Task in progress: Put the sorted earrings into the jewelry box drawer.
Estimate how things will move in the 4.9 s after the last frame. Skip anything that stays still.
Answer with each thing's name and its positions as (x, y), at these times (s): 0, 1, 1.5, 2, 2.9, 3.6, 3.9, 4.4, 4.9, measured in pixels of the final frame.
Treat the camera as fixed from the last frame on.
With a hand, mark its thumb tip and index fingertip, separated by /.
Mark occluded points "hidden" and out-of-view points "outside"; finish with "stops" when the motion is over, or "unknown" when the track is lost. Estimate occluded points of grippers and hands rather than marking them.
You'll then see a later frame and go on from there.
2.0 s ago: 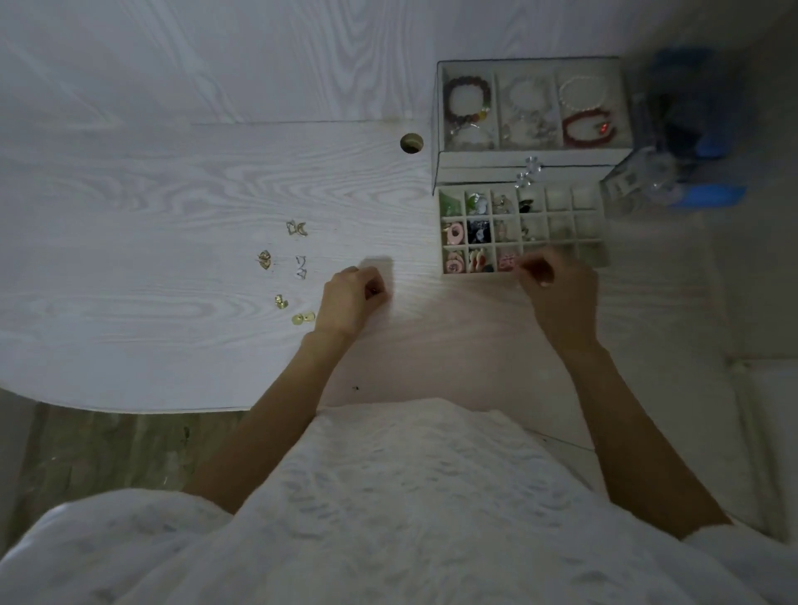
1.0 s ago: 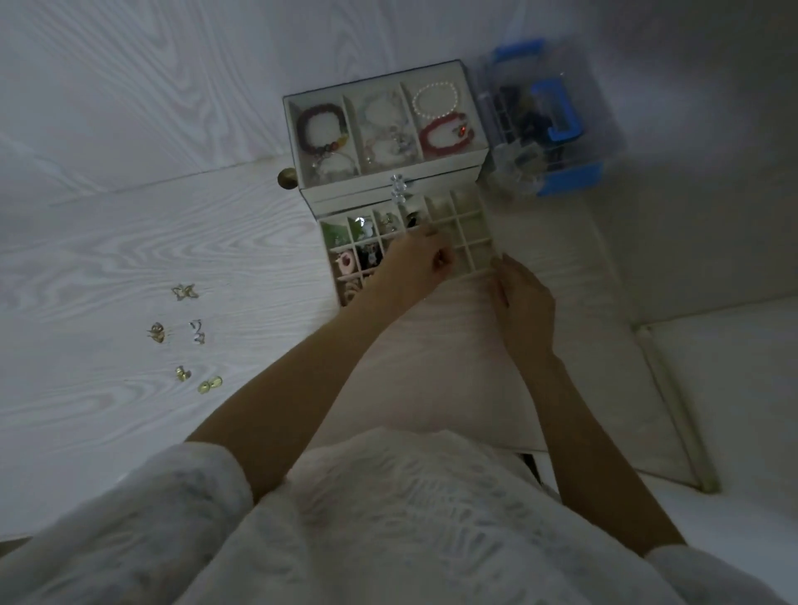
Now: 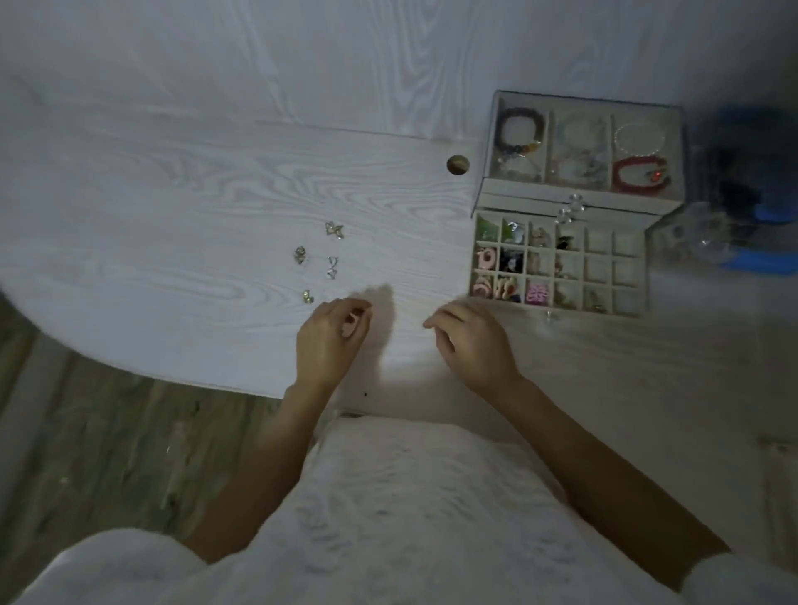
silver earrings: (333, 267) (340, 278) (362, 293) (369, 297) (376, 297) (414, 304) (625, 311) (624, 301) (624, 301)
yellow-gold oval earrings: hidden hidden hidden (357, 317) (367, 308) (381, 315) (475, 312) (599, 266) (601, 273)
left hand: (366, 313)/(366, 308) (331, 317)/(333, 314) (333, 319)/(332, 318) (340, 321)/(339, 316) (365, 315)/(370, 310) (375, 318)/(379, 316) (471, 315)/(476, 312) (598, 266)/(607, 263) (603, 270)/(610, 270)
right hand: (444, 327)/(430, 326) (350, 276)/(342, 275) (371, 293)/(367, 292) (378, 298)/(372, 296) (382, 298)/(378, 295) (419, 301)/(416, 301) (623, 315)/(627, 310) (651, 306)/(646, 296) (639, 323)/(644, 301)

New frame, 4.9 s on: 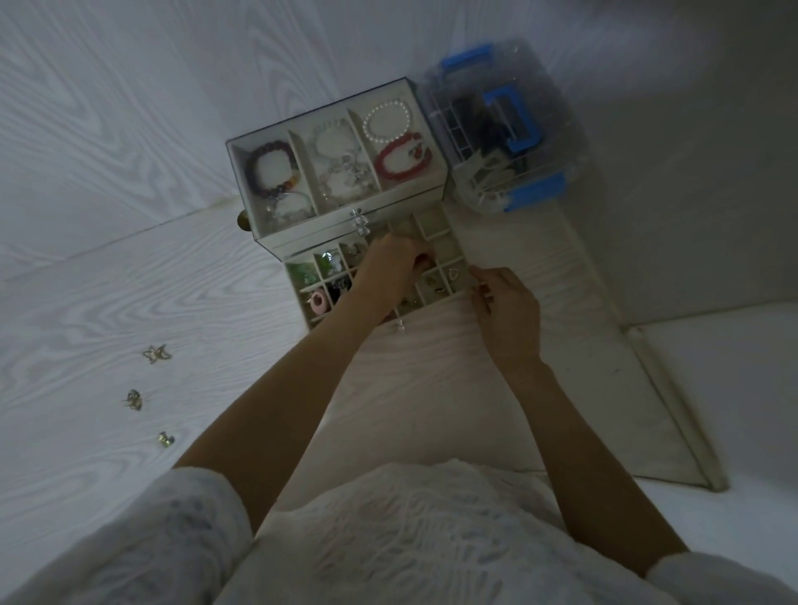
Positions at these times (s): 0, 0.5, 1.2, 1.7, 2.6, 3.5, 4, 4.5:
gold star-shaped earrings: (156, 354) (156, 354) (156, 354) (165, 360) (441, 262) (444, 252) stops
small gold stud earrings: (166, 439) (166, 439) (166, 439) (165, 442) (286, 368) (405, 236) stops
left hand: (424, 257)/(432, 252) (371, 305)/(374, 303) (164, 443)/(137, 439) (164, 444)/(168, 436) (289, 374)/(289, 369) (401, 240)/(404, 236) (415, 231)/(414, 229) (172, 392)/(157, 375)
right hand: (478, 289)/(473, 266) (473, 295)/(472, 272) (191, 370)/(172, 358) (170, 361)/(158, 354) (443, 271)/(446, 255) (469, 277)/(466, 252) (469, 284)/(466, 259) (392, 345)/(389, 329)

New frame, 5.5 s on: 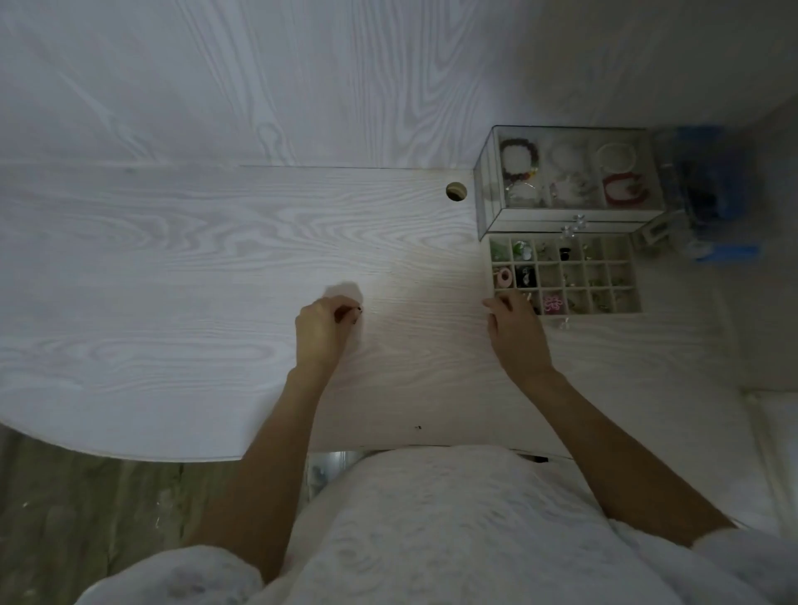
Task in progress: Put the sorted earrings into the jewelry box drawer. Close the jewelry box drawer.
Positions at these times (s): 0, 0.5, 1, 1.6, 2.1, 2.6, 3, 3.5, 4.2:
jewelry box drawer with compartments: (562, 274) (562, 274) (562, 274) (562, 274) (562, 274) (569, 268) (568, 270) (565, 267) (560, 237)
ornate gold earrings: (358, 308) (534, 280) (631, 247) (621, 245) (621, 245) (621, 245) (621, 245) (621, 245) hidden
left hand: (354, 310)/(357, 306) (535, 283)/(534, 277) (626, 247)/(631, 244) (613, 274)/(616, 268) (509, 327)/(483, 278) (513, 315)/(499, 277) (512, 315)/(497, 267) (501, 305)/(490, 261) (505, 227)/(488, 218)
right hand: (496, 323)/(488, 308) (611, 320)/(641, 291) (606, 315)/(638, 285) (615, 314)/(646, 287) (603, 326)/(608, 321) (609, 306)/(610, 307) (573, 313)/(578, 317) (564, 313)/(569, 317) (563, 266)/(568, 240)

